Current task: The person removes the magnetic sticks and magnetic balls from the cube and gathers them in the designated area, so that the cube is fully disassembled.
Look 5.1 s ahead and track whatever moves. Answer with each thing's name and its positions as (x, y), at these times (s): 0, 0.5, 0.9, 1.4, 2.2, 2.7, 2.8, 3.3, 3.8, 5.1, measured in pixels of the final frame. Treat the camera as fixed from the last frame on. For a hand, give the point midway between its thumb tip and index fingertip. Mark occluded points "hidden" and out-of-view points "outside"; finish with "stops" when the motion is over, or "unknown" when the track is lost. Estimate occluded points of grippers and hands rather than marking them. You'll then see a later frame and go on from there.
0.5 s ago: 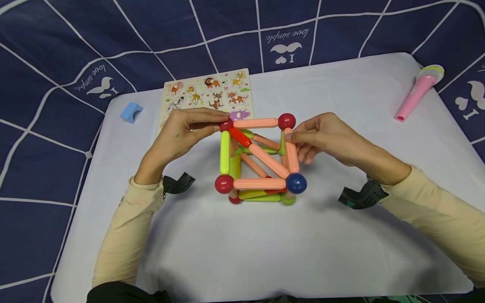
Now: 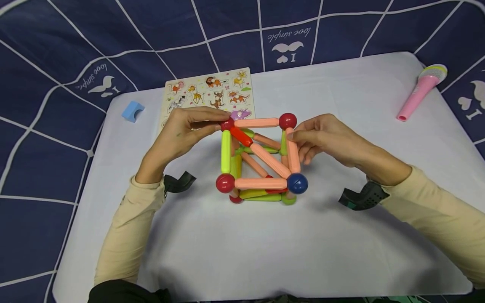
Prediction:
long pink magnetic stick: (293, 151) (296, 144) (298, 145) (320, 98) (317, 114) stops
right hand: (288, 140) (294, 142) (293, 154) (328, 110) (326, 111) (329, 108) (325, 111) (293, 176) (287, 186) (283, 188)

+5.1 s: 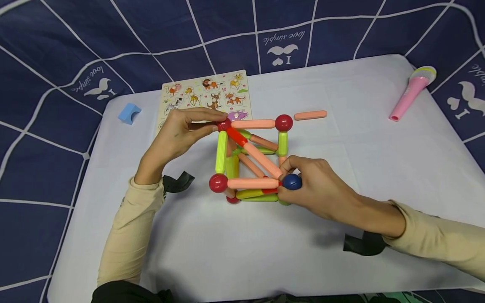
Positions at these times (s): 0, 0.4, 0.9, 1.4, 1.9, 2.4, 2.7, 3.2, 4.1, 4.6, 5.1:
blue magnetic ball: (292, 182) (293, 180) (295, 181) (297, 179) (305, 149) (318, 98) (308, 101) (293, 108) stops
long pink magnetic stick: (253, 183) (253, 183) (253, 183) (253, 183) (253, 183) (253, 183) (253, 183) (253, 183) (240, 185) stops
right hand: (279, 188) (277, 188) (275, 184) (278, 183) (294, 150) (313, 96) (304, 98) (306, 86) (224, 190) (229, 191) (230, 189)

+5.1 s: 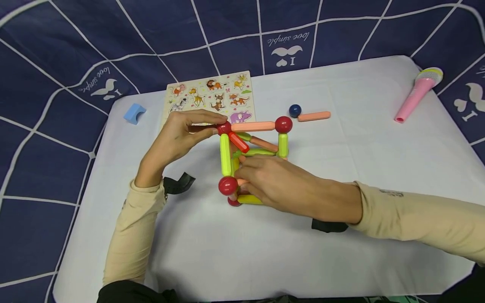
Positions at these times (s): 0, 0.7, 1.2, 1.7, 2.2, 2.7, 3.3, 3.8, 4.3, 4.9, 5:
long pink magnetic stick: (244, 182) (312, 113) (304, 125) (305, 123) (315, 121) stops
long pink magnetic stick: (293, 192) (293, 192) (293, 192) (293, 192) (293, 192) (295, 202) (295, 196) (322, 145) (315, 131) stops
right hand: (233, 189) (305, 116) (302, 123) (303, 122) (298, 174) (288, 204) (292, 207) (330, 148) (328, 133) (328, 128) (326, 126)

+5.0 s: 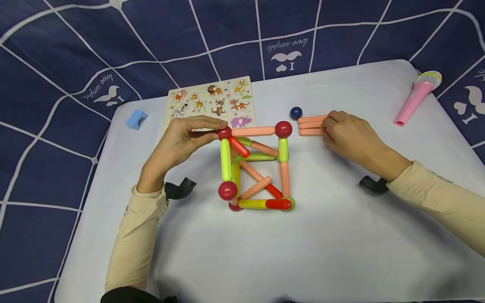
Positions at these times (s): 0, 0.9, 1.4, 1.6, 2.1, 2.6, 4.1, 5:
short red magnetic stick: (278, 204) (273, 204) (300, 186) (313, 167) (318, 140) (315, 137) (321, 137) (321, 137)
long yellow magnetic stick: (252, 205) (252, 205) (252, 205) (252, 205) (252, 205) (252, 205) (242, 205) (247, 206)
right hand: (325, 130) (266, 212) (283, 195) (300, 172) (311, 140) (321, 141) (236, 210) (241, 210)

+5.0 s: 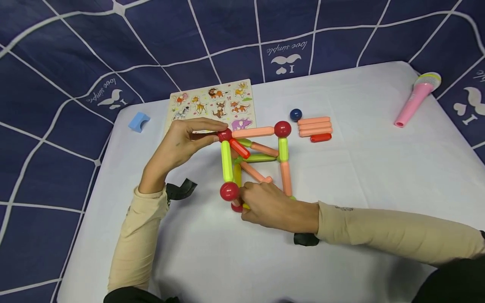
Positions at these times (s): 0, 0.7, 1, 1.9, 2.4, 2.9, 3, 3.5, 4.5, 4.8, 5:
long yellow magnetic stick: (246, 206) (320, 156) (311, 150) (315, 146) stops
short red magnetic stick: (239, 148) (239, 148) (239, 148) (239, 148) (239, 149) (242, 157) (245, 159) (286, 170) (324, 150) stops
right hand: (241, 210) (312, 160) (308, 153) (297, 137) (234, 152) (236, 159) (239, 163) (284, 173) (327, 152) (304, 186) (295, 205)

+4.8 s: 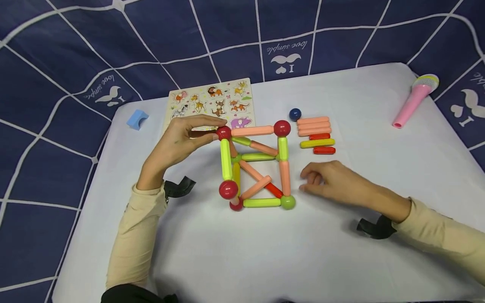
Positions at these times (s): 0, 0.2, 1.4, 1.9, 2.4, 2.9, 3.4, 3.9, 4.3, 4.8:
dark red magnetic ball: (228, 189) (228, 189) (295, 161) (296, 161) (299, 166) (298, 164) (298, 162) (300, 157) (311, 140) (312, 108)
left hand: (217, 132) (217, 132) (231, 191) (238, 196) stops
right hand: (302, 185) (293, 204) (282, 158) (290, 155) (286, 171) (286, 170) (286, 171) (288, 163) (300, 139) (309, 105)

